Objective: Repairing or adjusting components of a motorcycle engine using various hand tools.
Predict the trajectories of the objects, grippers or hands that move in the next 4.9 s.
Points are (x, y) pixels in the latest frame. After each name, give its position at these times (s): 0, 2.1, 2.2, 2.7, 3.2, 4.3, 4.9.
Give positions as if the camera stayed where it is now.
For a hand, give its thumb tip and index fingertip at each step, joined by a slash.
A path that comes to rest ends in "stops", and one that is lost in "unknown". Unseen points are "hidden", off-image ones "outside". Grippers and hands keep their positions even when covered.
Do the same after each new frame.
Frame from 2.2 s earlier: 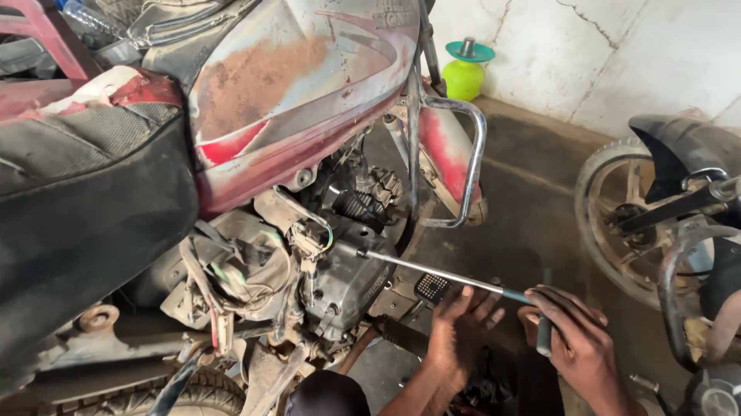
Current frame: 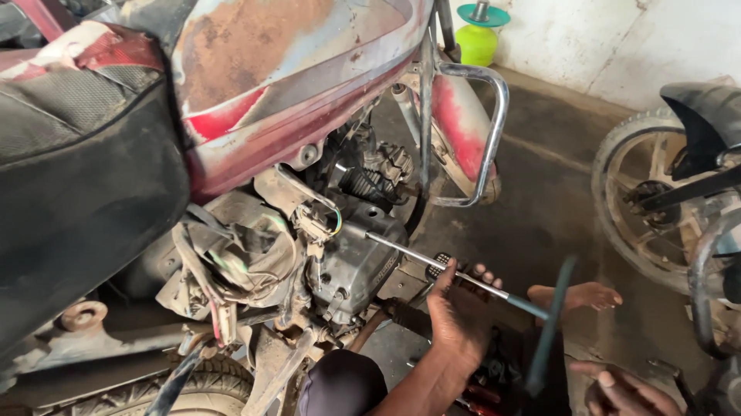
T-handle socket wrench with teal grip: (465, 277) (473, 289) (472, 288) (472, 288) (471, 283) (472, 289) (479, 288)
left hand: (450, 262)/(462, 268) (432, 259)/(447, 268) (431, 258)/(447, 266) (435, 255)/(449, 263) stops
right hand: (601, 374)/(579, 371) (574, 373)/(591, 335) (570, 368)/(588, 328) (554, 339)/(550, 317) (575, 324)/(580, 300) (553, 375)/(557, 342) (550, 331)/(543, 310)

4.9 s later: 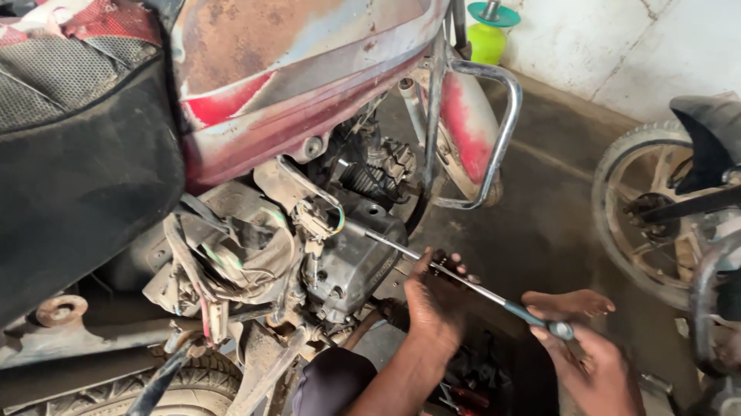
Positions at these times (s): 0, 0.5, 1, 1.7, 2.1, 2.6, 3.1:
T-handle socket wrench with teal grip: (472, 285) (473, 301) (443, 335) (425, 329) (428, 331) (429, 312) (432, 315)
left hand: (428, 249)/(439, 255) (454, 284)/(457, 275) (431, 317)/(432, 305) (410, 307)/(414, 304) (416, 307)/(413, 305) (409, 319)/(406, 317) (401, 307)/(397, 305)
right hand: (541, 333)/(536, 312) (558, 347)/(551, 323) (528, 369)/(523, 334) (514, 351)/(526, 309) (530, 351)/(523, 322) (522, 356)/(509, 330) unknown

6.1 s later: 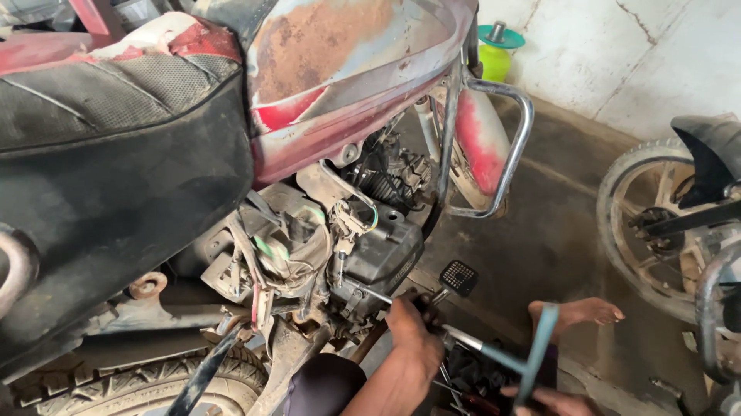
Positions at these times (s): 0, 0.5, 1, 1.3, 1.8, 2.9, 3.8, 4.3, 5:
left hand: (411, 293)/(414, 289) (413, 293)/(416, 290) (408, 288)/(410, 286) (407, 288)/(409, 286) stops

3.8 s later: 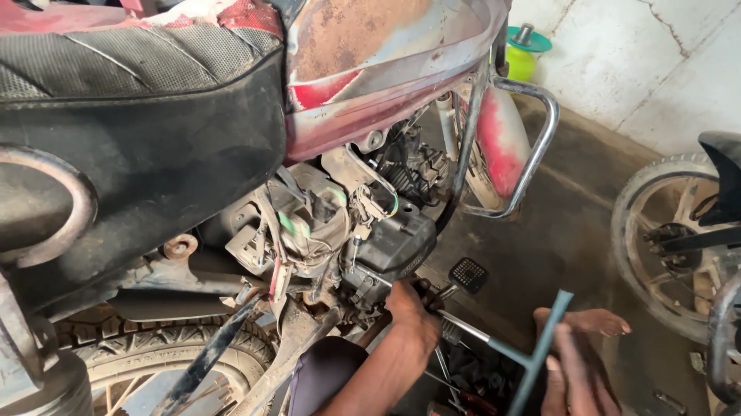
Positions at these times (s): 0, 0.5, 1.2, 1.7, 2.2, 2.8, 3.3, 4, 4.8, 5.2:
right hand: (550, 356)/(555, 323) (524, 369)/(528, 372) (547, 356)/(555, 323) (526, 377)/(526, 367) (549, 363)/(558, 333) (539, 359)/(529, 350) (529, 378)/(528, 343) (524, 370)/(527, 353) (524, 361)/(527, 369) (520, 348)/(503, 369)

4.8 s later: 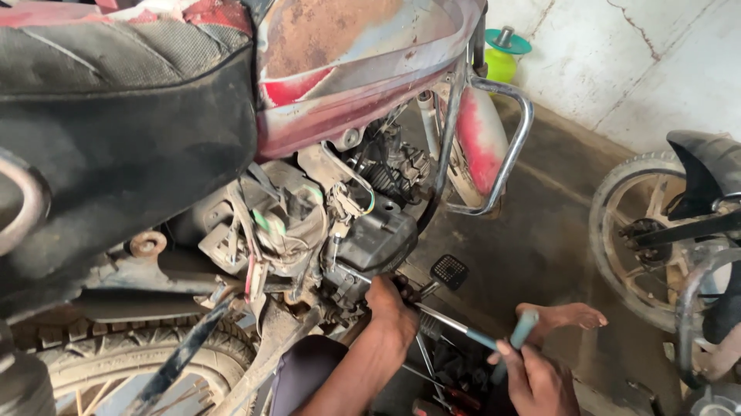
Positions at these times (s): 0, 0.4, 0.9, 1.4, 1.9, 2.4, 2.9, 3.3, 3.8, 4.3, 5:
left hand: (391, 274)/(393, 276) (388, 274)/(390, 276) (372, 269)/(386, 269) stops
right hand: (505, 348)/(508, 356) (501, 335)/(485, 357) (513, 320)/(487, 351) (491, 358)/(498, 334) (521, 321)/(493, 334) (510, 343)/(513, 328) (517, 331)/(513, 319) (520, 359)/(515, 329) (529, 362)/(529, 335) (507, 367)/(511, 338) (509, 350)/(508, 328)

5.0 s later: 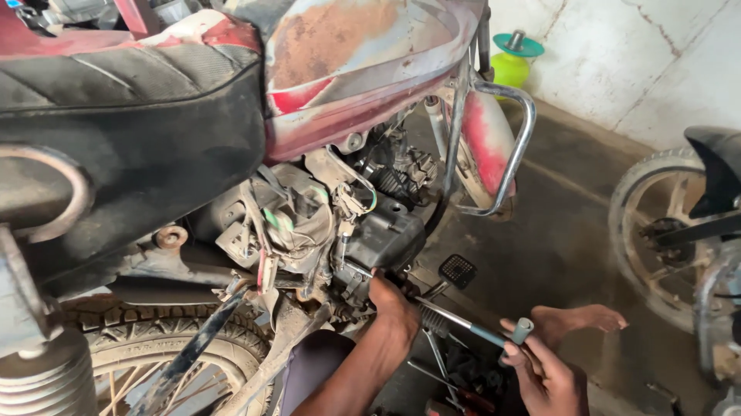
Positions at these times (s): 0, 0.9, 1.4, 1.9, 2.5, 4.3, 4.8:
T-handle socket wrench with teal grip: (440, 311) (432, 369) (432, 351) (432, 339) (421, 345) (445, 350) (436, 339)
left hand: (375, 269)/(389, 275) (422, 320)/(429, 322) (408, 313)/(406, 316) (411, 307)/(410, 308) (400, 306)/(401, 306) (407, 303)/(410, 313) (421, 345)/(429, 353)
right hand: (505, 347)/(506, 326) outside/(510, 403) (494, 399)/(500, 376) outside/(480, 387) (478, 396)/(475, 362) unknown

